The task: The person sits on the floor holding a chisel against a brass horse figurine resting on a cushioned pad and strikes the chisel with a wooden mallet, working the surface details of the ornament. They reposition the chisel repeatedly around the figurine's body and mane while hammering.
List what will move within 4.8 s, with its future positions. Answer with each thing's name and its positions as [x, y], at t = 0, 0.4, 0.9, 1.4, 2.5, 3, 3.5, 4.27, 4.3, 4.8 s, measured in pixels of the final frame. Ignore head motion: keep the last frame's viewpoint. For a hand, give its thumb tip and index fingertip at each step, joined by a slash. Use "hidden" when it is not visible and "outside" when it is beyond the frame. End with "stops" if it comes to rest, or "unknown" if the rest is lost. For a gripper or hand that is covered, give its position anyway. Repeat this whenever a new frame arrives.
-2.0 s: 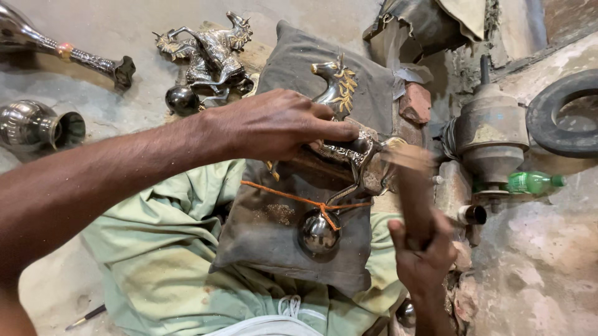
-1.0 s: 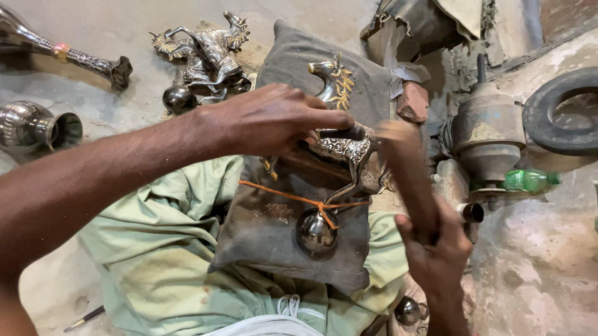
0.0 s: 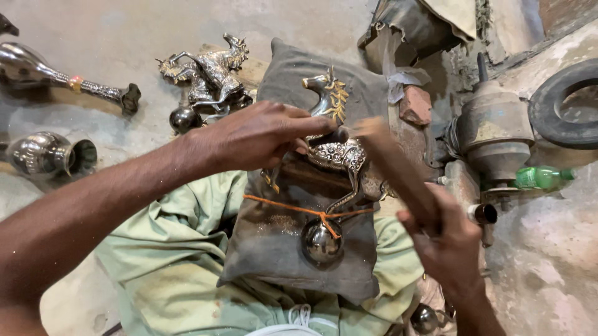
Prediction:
wooden mallet stick: [411, 187] [418, 183] [425, 176] [441, 167] [409, 168] [413, 156] [422, 134] [404, 102] [390, 104] [403, 80]
dark metal chisel: [323, 139] [323, 135] [318, 130] [318, 128] [314, 122] [311, 117] [304, 114] [284, 108] [284, 108] [273, 109]
left hand: [292, 143]/[339, 124] [302, 144]/[340, 124] [302, 145]/[339, 119] [290, 140]/[331, 116] [293, 139]/[318, 112] [293, 133]/[316, 108] [293, 136]/[314, 100] [280, 131]/[286, 94] [280, 131]/[285, 94] [276, 131]/[272, 91]
right hand: [400, 217]/[429, 190] [401, 215]/[426, 188] [398, 208]/[424, 179] [404, 204]/[431, 181] [400, 207]/[421, 174] [403, 193]/[426, 164] [413, 173]/[432, 138] [425, 129]/[420, 104] [426, 127]/[420, 108] [431, 100]/[422, 72]

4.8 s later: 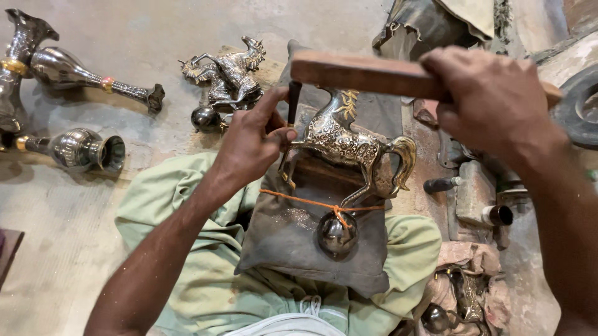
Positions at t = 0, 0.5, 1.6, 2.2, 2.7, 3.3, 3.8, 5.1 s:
wooden mallet stick: [416, 80] [403, 65] [400, 71] [397, 75] [390, 83] [388, 70] [391, 87] [443, 147]
dark metal chisel: [292, 108] [287, 111] [278, 117] [275, 121] [274, 123] [274, 127] [274, 131] hidden
left hand: [294, 129]/[292, 91] [285, 132]/[284, 96] [280, 135]/[271, 99] [277, 138]/[270, 106] [278, 142]/[266, 107] [277, 147]/[269, 111] [274, 154]/[271, 115] [352, 154]/[366, 134]
right hand: [443, 99]/[434, 73] [427, 84]/[414, 50] [421, 82]/[418, 61] [422, 97]/[418, 78] [421, 99]/[412, 74] [415, 96]/[406, 66] [423, 115]/[412, 91] [464, 159]/[473, 137]

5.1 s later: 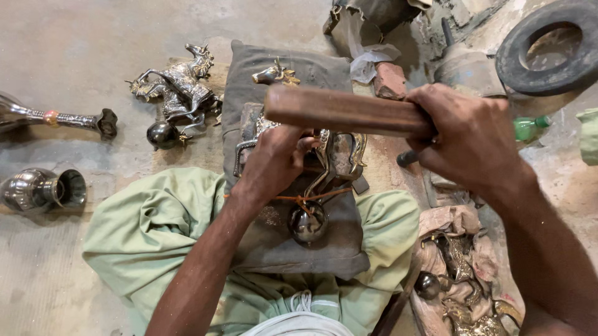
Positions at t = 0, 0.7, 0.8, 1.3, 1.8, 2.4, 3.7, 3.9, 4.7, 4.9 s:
wooden mallet stick: [388, 118] [418, 115] [433, 99] [415, 135] [410, 176] [427, 177] [412, 189] [409, 193] [392, 141] [395, 119]
dark metal chisel: hidden [315, 130] [315, 124] [337, 132] [359, 139] [359, 139] [358, 146] [359, 147] [292, 137] [297, 141]
left hand: [305, 141]/[312, 119] [301, 139]/[313, 108] [298, 140]/[312, 110] [315, 140]/[324, 114] [331, 154]/[368, 134] [331, 153]/[366, 132] [340, 152]/[367, 138] [337, 152]/[368, 140] [295, 148]/[293, 127] [292, 154]/[293, 129]
right hand: [409, 126]/[412, 103] [454, 125]/[454, 106] [444, 124]/[454, 102] [434, 154]/[444, 134] [401, 205]/[419, 176] [414, 200]/[438, 172] [403, 215]/[427, 191] [402, 215]/[425, 190] [411, 160]/[410, 116] [416, 127]/[419, 92]

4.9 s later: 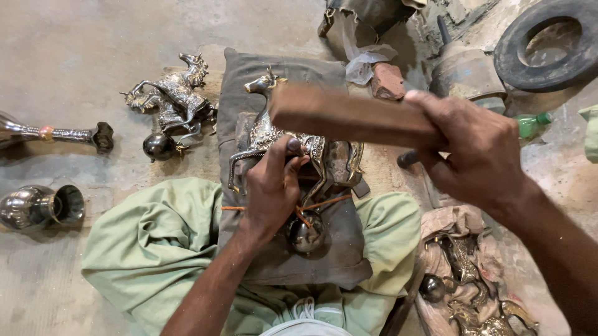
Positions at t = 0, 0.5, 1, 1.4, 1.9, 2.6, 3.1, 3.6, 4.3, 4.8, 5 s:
wooden mallet stick: [392, 124] [421, 114] [427, 98] [426, 110] [432, 102] [400, 95] [406, 81] [406, 96] [398, 115] [431, 80] [432, 94]
dark metal chisel: [293, 149] [301, 154] [294, 153] hidden hidden [293, 144] [297, 140] [299, 140] [311, 138] stops
left hand: [289, 162]/[289, 138] [294, 167]/[295, 134] [291, 166]/[292, 139] [291, 163]/[289, 139] [296, 158]/[289, 137] [298, 157]/[292, 131] [300, 153]/[297, 133] [305, 152]/[298, 134] [310, 152]/[307, 132] [303, 151]/[315, 117] [301, 151]/[316, 119]
right hand: [414, 132]/[416, 97] [441, 108]/[448, 80] [444, 100]/[452, 63] [441, 103]/[439, 86] [440, 86]/[442, 78] [432, 99]/[434, 69] [438, 95]/[448, 71] [435, 95]/[436, 74] [426, 133]/[413, 96] [441, 105]/[443, 69] [456, 108]/[452, 74]

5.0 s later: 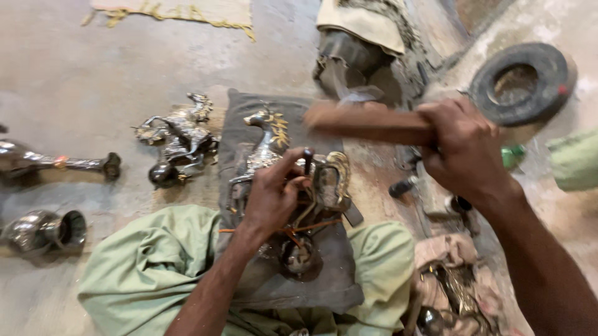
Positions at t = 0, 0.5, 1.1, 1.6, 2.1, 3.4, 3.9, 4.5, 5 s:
wooden mallet stick: [406, 128] [402, 130] [406, 118] [408, 129] [407, 149] [395, 128] [375, 146] [389, 129] [397, 130]
left hand: [294, 178]/[306, 149] [298, 177]/[306, 145] [298, 178]/[308, 148] [300, 183]/[312, 150] [298, 180]/[313, 150] [309, 182]/[314, 149] [305, 183]/[317, 150] [312, 187]/[317, 152] [312, 188]/[318, 154]
right hand: [428, 139]/[421, 111] [425, 142]/[423, 117] [422, 153]/[424, 121] [423, 159]/[424, 126] [422, 157]/[415, 136] [412, 162]/[410, 131] [402, 161]/[386, 136] [391, 155]/[392, 121] [398, 163]/[400, 119]

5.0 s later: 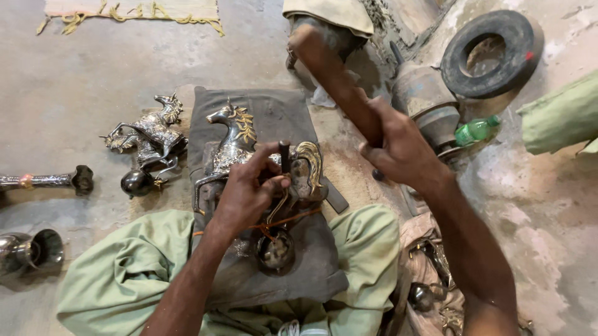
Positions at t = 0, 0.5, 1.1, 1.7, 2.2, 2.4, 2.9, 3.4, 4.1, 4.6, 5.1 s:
wooden mallet stick: [360, 112] [376, 141] [376, 213] [389, 201] [374, 202] [375, 204] [384, 203] [399, 200] [374, 200] [401, 198] [384, 192]
dark metal chisel: [285, 161] [264, 140] [312, 172] [310, 173] [306, 173] [307, 174] [308, 171] [307, 172] [300, 172] [296, 170] [291, 166]
left hand: [282, 179]/[285, 144] [278, 165]/[271, 131] [292, 182]/[324, 159] [289, 184]/[320, 161] [286, 183]/[320, 160] [289, 182]/[320, 160] [286, 182]/[319, 160] [284, 183]/[318, 162] [277, 184]/[312, 161] [278, 181]/[308, 161] [269, 180]/[300, 157]
right hand: [364, 146]/[362, 101] [371, 167]/[384, 143] [365, 236]/[383, 203] [375, 222]/[396, 189] [372, 227]/[388, 193] [370, 229]/[389, 196] [374, 224]/[395, 190] [380, 219]/[403, 187] [375, 226]/[392, 189] [383, 214]/[409, 181] [380, 216]/[396, 180]

